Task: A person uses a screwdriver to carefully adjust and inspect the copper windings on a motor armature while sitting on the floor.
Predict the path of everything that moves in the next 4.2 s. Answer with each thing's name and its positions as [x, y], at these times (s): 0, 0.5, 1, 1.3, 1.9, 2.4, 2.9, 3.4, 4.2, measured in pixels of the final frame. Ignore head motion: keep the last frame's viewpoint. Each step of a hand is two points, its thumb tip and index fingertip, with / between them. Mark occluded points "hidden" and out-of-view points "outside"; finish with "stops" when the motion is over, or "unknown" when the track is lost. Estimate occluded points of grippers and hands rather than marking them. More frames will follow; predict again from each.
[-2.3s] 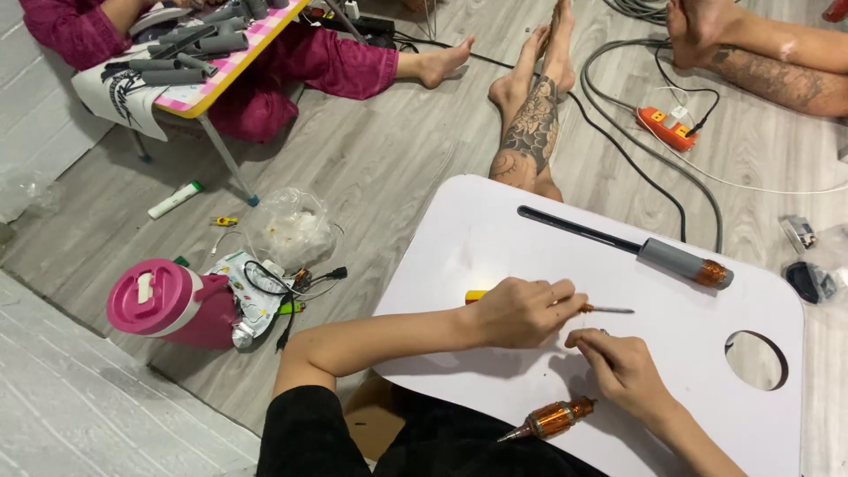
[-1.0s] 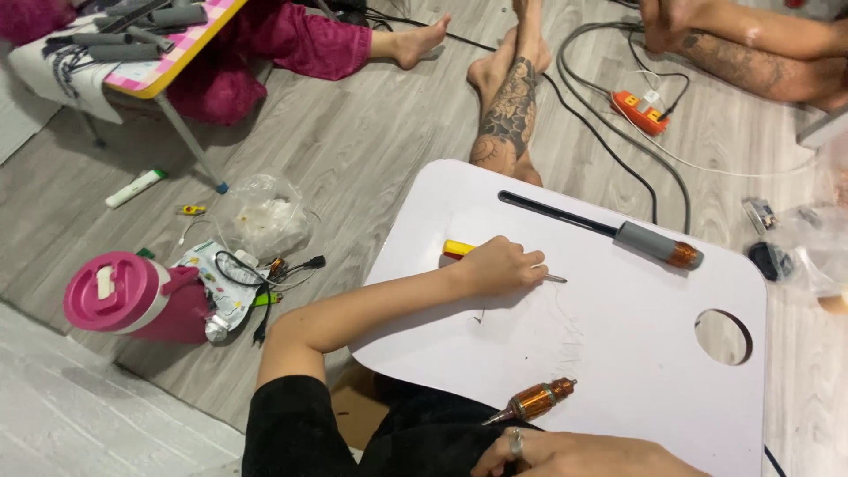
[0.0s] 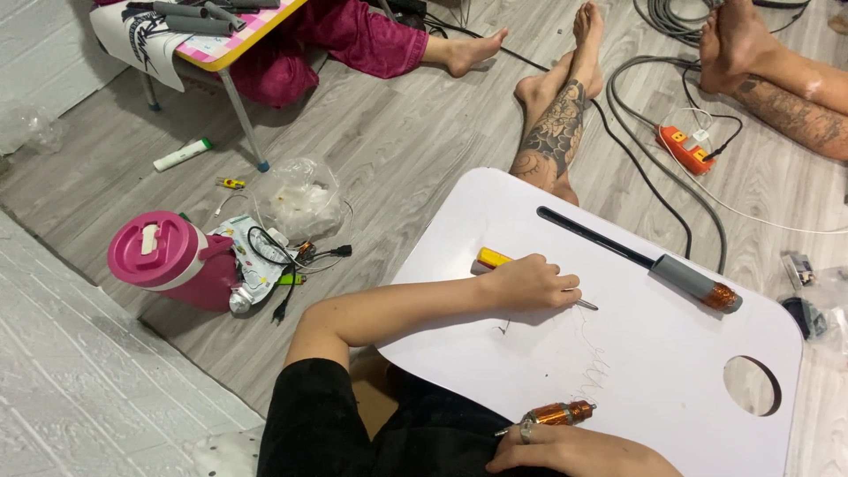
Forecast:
yellow and red handled screwdriver: [535, 281] [534, 280] [547, 302] [537, 302] [538, 309] [540, 318] [552, 329] [554, 310] [546, 337]
left hand: [564, 293]/[562, 289] [562, 289]/[563, 287] [583, 314]/[585, 302] [572, 317]/[583, 304] [570, 326]/[565, 314] [574, 343]/[558, 327] [584, 352]/[569, 338] [586, 323]/[590, 310] [563, 354]/[584, 345]
right hand: outside/[493, 468] outside [597, 340]/[616, 308] [580, 336]/[588, 305] [593, 352]/[589, 338] [601, 340]/[600, 334] [599, 338]/[593, 342] [587, 348]/[587, 338] [599, 344]/[598, 339]

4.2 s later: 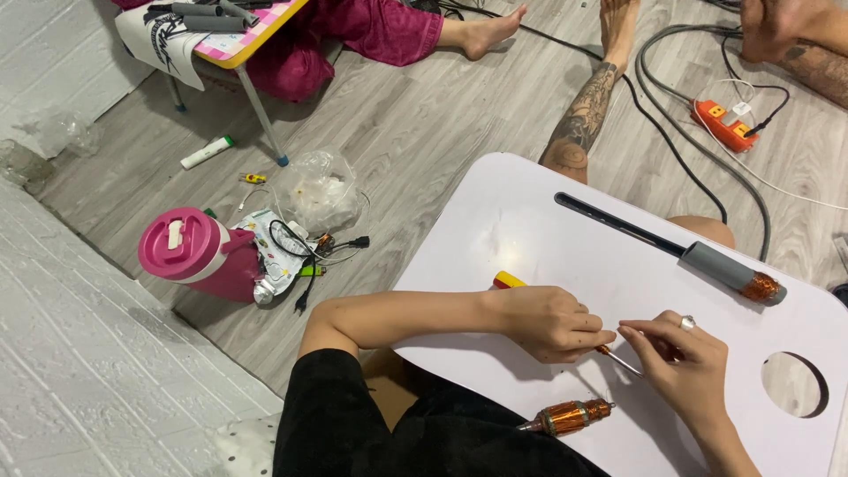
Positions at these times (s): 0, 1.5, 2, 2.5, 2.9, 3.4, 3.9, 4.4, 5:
yellow and red handled screwdriver: [568, 326] [580, 302] [568, 317] [569, 290] [569, 314] [562, 291] [577, 323] [557, 313] [561, 298]
left hand: [587, 344]/[609, 335] [604, 314]/[634, 311] [595, 337]/[601, 330] [592, 290]/[610, 292] [592, 327]/[591, 322] [581, 298]/[595, 293] [599, 338]/[619, 334] [583, 325]/[580, 314] [578, 307]/[580, 299]
right hand: [626, 334]/[624, 328] [610, 325]/[609, 335] [620, 325]/[616, 327] [608, 328]/[608, 321] [614, 337]/[605, 330] [613, 339]/[607, 324] [621, 334]/[603, 335] [629, 336]/[622, 336] [625, 343]/[621, 329]

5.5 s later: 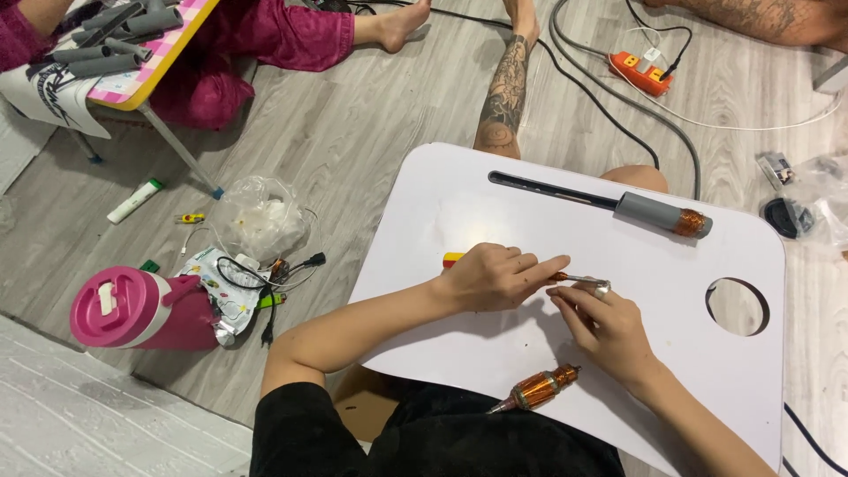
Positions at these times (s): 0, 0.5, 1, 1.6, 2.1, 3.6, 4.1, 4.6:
yellow and red handled screwdriver: [521, 272] [514, 274] [511, 263] [525, 289] [507, 283] [510, 256] [507, 265] [518, 264]
left hand: [547, 274]/[565, 258] [527, 272]/[556, 269] [539, 263]/[554, 248] [546, 304]/[561, 293] [536, 294]/[563, 283] [550, 260]/[544, 254] [547, 270]/[542, 267] [554, 272]/[552, 264]
right hand: [558, 298]/[554, 291] [580, 291]/[565, 286] [557, 304]/[545, 300] [568, 298]/[555, 297] [572, 292]/[561, 292] unknown

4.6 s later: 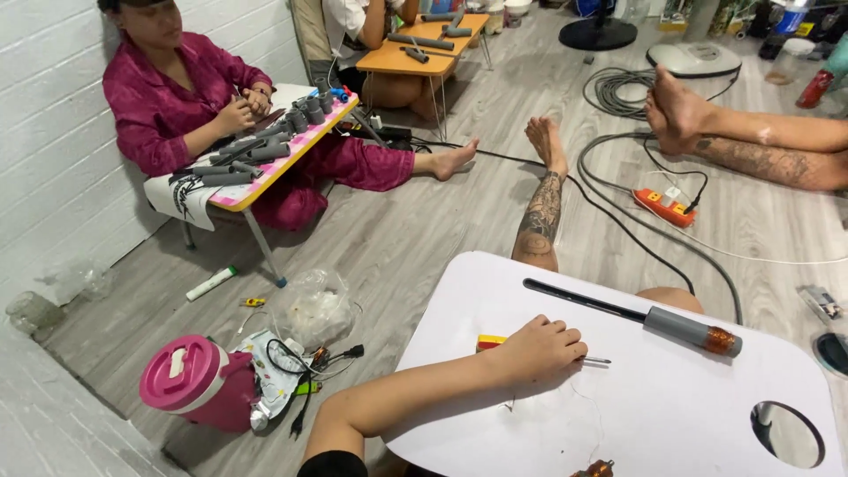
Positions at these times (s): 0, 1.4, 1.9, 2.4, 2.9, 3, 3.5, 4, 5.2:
copper-wound motor armature: [594, 470] [594, 470] [594, 470] [594, 470] [594, 470] [594, 470] [594, 470] [594, 470] [603, 453]
left hand: [578, 363]/[576, 355] [571, 348]/[572, 338] [574, 344]/[575, 336] [558, 356]/[577, 354] [556, 378]/[565, 376] [562, 377]/[581, 373] [561, 375]/[556, 372] [577, 350]/[573, 348] [574, 365]/[573, 360]
right hand: [642, 473]/[639, 473] [556, 357]/[583, 272] [591, 379]/[575, 361] [590, 384]/[578, 372] [593, 376]/[584, 371] [590, 385]/[581, 375] [594, 382]/[587, 378] [584, 376]/[585, 372] [592, 373]/[578, 370]

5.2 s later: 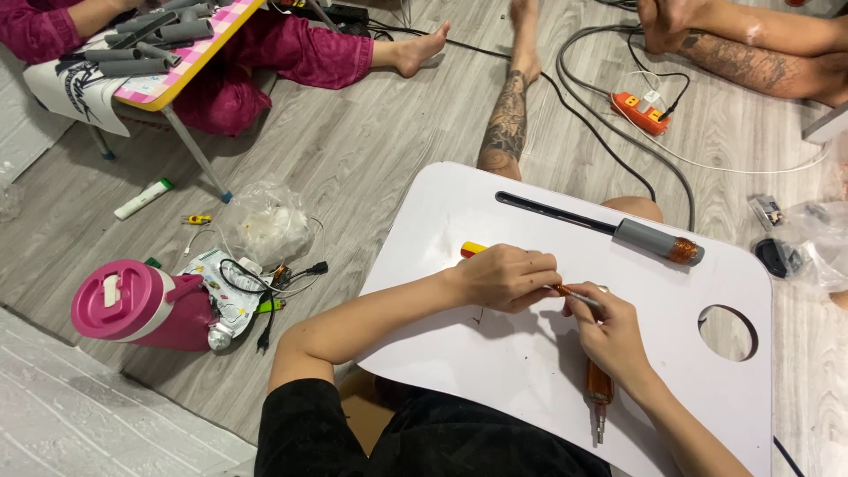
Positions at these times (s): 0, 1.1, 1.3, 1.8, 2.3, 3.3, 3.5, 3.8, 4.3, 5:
yellow and red handled screwdriver: [530, 277] [517, 274] [526, 287] [516, 276] [529, 272] [520, 258] [509, 284] [522, 314] [518, 284] [507, 286]
copper-wound motor armature: [599, 386] [622, 377] [635, 364] [594, 331] [635, 346] [625, 318] [625, 329] [620, 313] [582, 289] [564, 296]
left hand: [556, 290]/[554, 284] [541, 284]/[538, 280] [549, 304]/[545, 294] [543, 297]/[539, 287] [552, 273]/[556, 272] [548, 259]/[549, 253] [532, 297]/[530, 291] [544, 342]/[539, 324] [544, 286]/[541, 285] [534, 295]/[538, 290]
right hand: [570, 295]/[556, 293] [579, 296]/[569, 292] [577, 283]/[572, 279] [574, 304]/[563, 301] [556, 303]/[551, 300] [553, 293]/[549, 288] [560, 305]/[555, 303] [559, 320]/[552, 317] [574, 310]/[568, 307] [567, 309]/[566, 311]

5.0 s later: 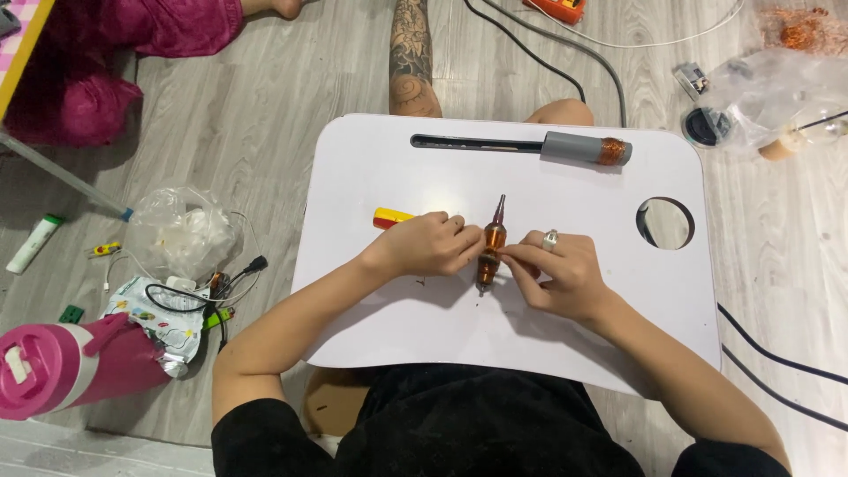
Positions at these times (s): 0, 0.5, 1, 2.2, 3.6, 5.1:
yellow and red handled screwdriver: [448, 238] [441, 213] [447, 214] [451, 220] [457, 223] [465, 250]
copper-wound motor armature: [492, 244] [487, 249] [489, 283] [515, 320] stops
left hand: [477, 241]/[479, 235] [467, 206]/[463, 204] [476, 207]/[468, 203] [479, 215]/[487, 201] [483, 220]/[485, 210] [492, 263]/[507, 256]
right hand: [505, 252]/[504, 254] [494, 263]/[484, 263] [496, 256]/[490, 257] [492, 250]/[487, 248] [510, 251]/[507, 252] [502, 246]/[494, 245]

